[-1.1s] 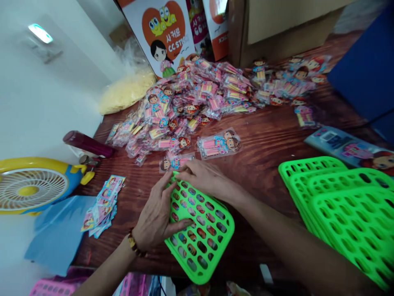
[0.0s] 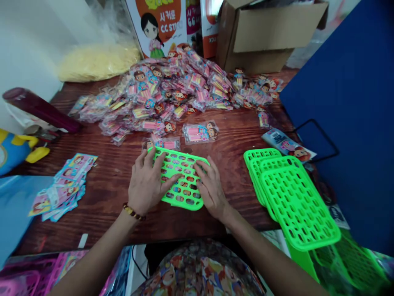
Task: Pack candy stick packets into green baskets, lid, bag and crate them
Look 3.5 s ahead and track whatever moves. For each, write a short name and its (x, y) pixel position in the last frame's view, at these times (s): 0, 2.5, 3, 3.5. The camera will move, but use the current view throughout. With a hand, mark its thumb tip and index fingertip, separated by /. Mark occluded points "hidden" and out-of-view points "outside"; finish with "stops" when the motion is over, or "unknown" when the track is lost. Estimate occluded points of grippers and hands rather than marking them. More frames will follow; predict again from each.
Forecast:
green lidded basket of candy: (177, 178) (157, 202) stops
clear plastic bag: hidden outside (21, 183) (82, 179)
left hand: (180, 176)/(167, 154) outside (26, 197)/(40, 195) (92, 173)/(86, 167)

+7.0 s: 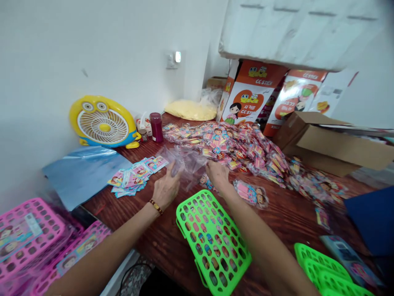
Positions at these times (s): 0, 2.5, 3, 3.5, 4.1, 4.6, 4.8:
clear plastic bag: (187, 166) (196, 190) (201, 192) stops
left hand: (176, 181)/(183, 167) (188, 219)/(179, 217) (191, 228)/(187, 229) (188, 224)/(188, 224) (188, 213)/(187, 218) (186, 228)/(189, 228) (186, 228)/(189, 228)
right hand: (207, 166)/(208, 167) (222, 224)/(222, 223) (233, 234)/(228, 236) (231, 217)/(230, 221) (225, 203)/(227, 209) (237, 218)/(235, 220) (238, 225)/(236, 224)

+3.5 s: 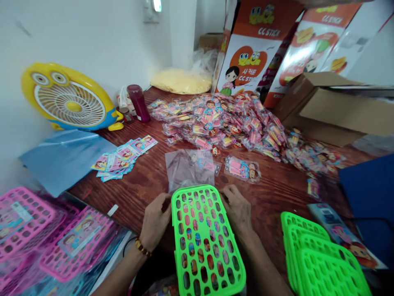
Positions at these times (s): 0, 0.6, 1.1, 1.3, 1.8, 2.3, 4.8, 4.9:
green lidded basket of candy: (206, 240) (206, 240) (206, 240) (206, 240) (201, 237) (193, 239) (212, 253) (203, 268)
clear plastic bag: (190, 171) (190, 170) (189, 172) (189, 172) (181, 172) (179, 172) (196, 175) (191, 183)
left hand: (174, 203)/(174, 203) (173, 193)/(173, 197) (171, 207)/(174, 207) (171, 207)/(174, 207) (166, 211)/(163, 212) (164, 204)/(161, 205) (175, 238)/(183, 236) (163, 265)/(171, 255)
right hand: (219, 194)/(218, 197) (212, 181)/(215, 187) (223, 195)/(221, 197) (224, 202)/(221, 201) (216, 202)/(212, 203) (213, 200)/(211, 200) (229, 228)/(217, 207) (225, 243)/(213, 219)

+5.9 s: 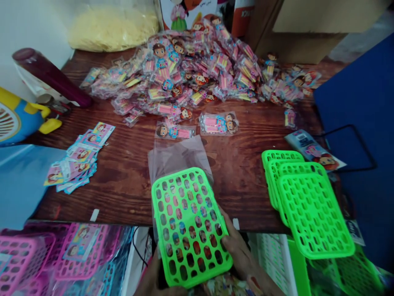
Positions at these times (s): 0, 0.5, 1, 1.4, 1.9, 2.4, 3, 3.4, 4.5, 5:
green lidded basket of candy: (190, 225) (190, 209) (192, 211) (192, 210) (194, 212) (199, 218) (199, 198) (199, 191) (204, 172) (201, 165)
clear plastic bag: (180, 163) (186, 160) (185, 152) (186, 152) (189, 155) (196, 166) (197, 170) (197, 170) (208, 159) (208, 155)
left hand: (183, 286)/(175, 234) (173, 258)/(169, 230) (184, 226)/(188, 225) (190, 229)/(194, 234) (192, 226)/(196, 229) (180, 244)/(184, 250) (183, 236)/(165, 210) (182, 229)/(166, 211) (185, 225)/(179, 204) (85, 127)/(78, 125)
right hand: (227, 236)/(215, 201) (212, 258)/(215, 208) (222, 217)/(217, 203) (223, 201)/(219, 195) (232, 206)/(229, 210) (239, 245)/(235, 244) (219, 231)/(225, 201) (221, 221)/(222, 210) unknown

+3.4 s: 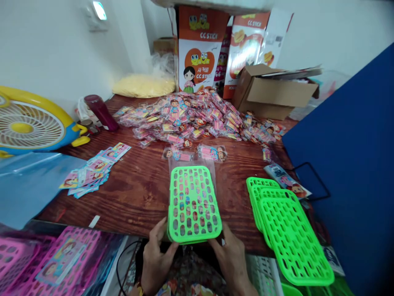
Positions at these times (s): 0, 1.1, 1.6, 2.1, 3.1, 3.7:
green lidded basket of candy: (193, 203) (198, 184) (197, 179) stops
clear plastic bag: (193, 189) (203, 178) (203, 175) (201, 178) (198, 188) (197, 179)
cartoon label card: hidden hidden (101, 158) (142, 181) (203, 219) (200, 203)
left hand: (175, 236)/(164, 217) (180, 224)/(176, 210) (113, 144)/(108, 141) (132, 169)/(134, 168) (193, 211)/(199, 207) (189, 208)/(197, 205)

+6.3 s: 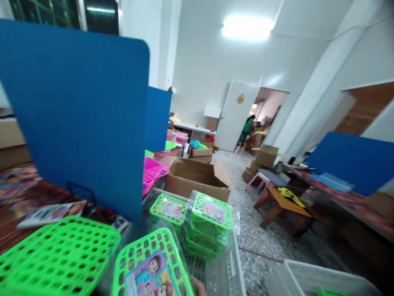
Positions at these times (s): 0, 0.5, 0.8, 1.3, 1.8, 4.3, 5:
green lidded basket of candy: hidden (168, 234) (166, 212) (173, 196) (175, 197) (172, 196) (172, 196)
clear plastic bag: hidden (168, 234) (167, 212) (173, 196) (175, 197) (172, 196) (172, 196)
cartoon label card: hidden (168, 230) (165, 211) (173, 195) stops
stack of empty green baskets: (163, 275) (163, 275) (163, 275) (163, 275) (163, 275) (168, 271) (170, 272)

